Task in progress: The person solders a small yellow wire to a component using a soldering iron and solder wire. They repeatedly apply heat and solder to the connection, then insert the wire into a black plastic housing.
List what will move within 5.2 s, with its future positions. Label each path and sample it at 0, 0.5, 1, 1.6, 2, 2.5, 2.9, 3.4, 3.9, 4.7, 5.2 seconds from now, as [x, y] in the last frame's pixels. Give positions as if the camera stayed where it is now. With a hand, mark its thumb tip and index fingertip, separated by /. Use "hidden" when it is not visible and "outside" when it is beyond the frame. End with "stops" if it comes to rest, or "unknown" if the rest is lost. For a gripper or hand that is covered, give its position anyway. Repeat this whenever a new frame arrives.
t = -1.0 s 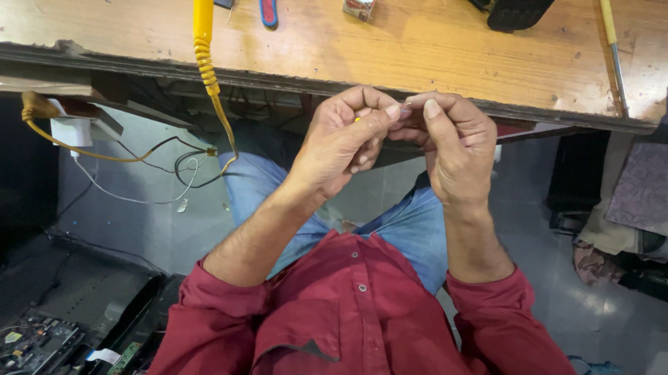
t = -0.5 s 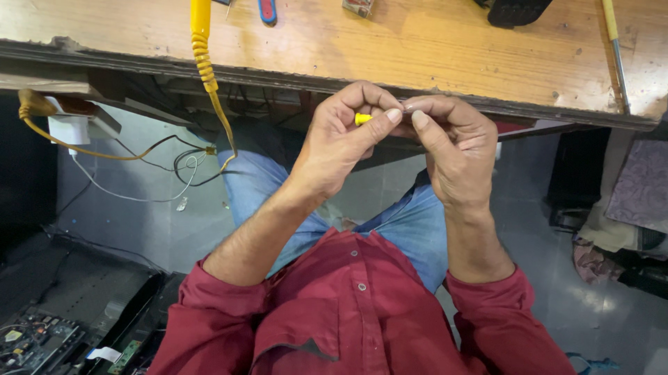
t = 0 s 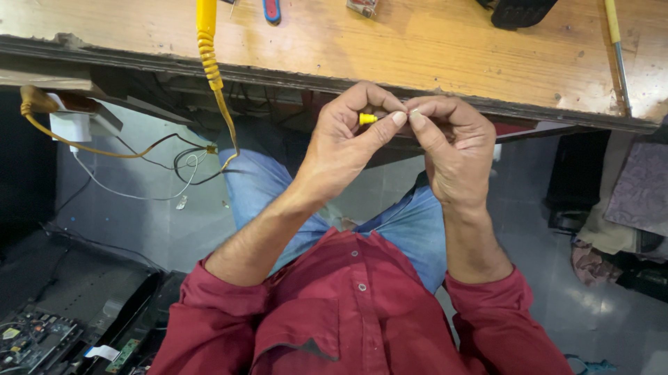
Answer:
small yellow connector with short wires: [367, 119] [365, 118] [370, 120] [386, 104] [419, 64] [473, 24] outside outside outside outside outside
left hand: [399, 116]/[400, 109] [394, 116]/[398, 110] [402, 119]/[402, 117] [411, 113]/[413, 104] [414, 66]/[428, 44] [465, 41]/outside [502, 14]/outside outside outside outside outside
right hand: [418, 118]/[417, 111] [434, 112]/[420, 109] [422, 114]/[420, 111] [434, 107]/[432, 103] [463, 86]/[460, 83] [513, 54]/[526, 25] [509, 7]/outside outside outside outside outside

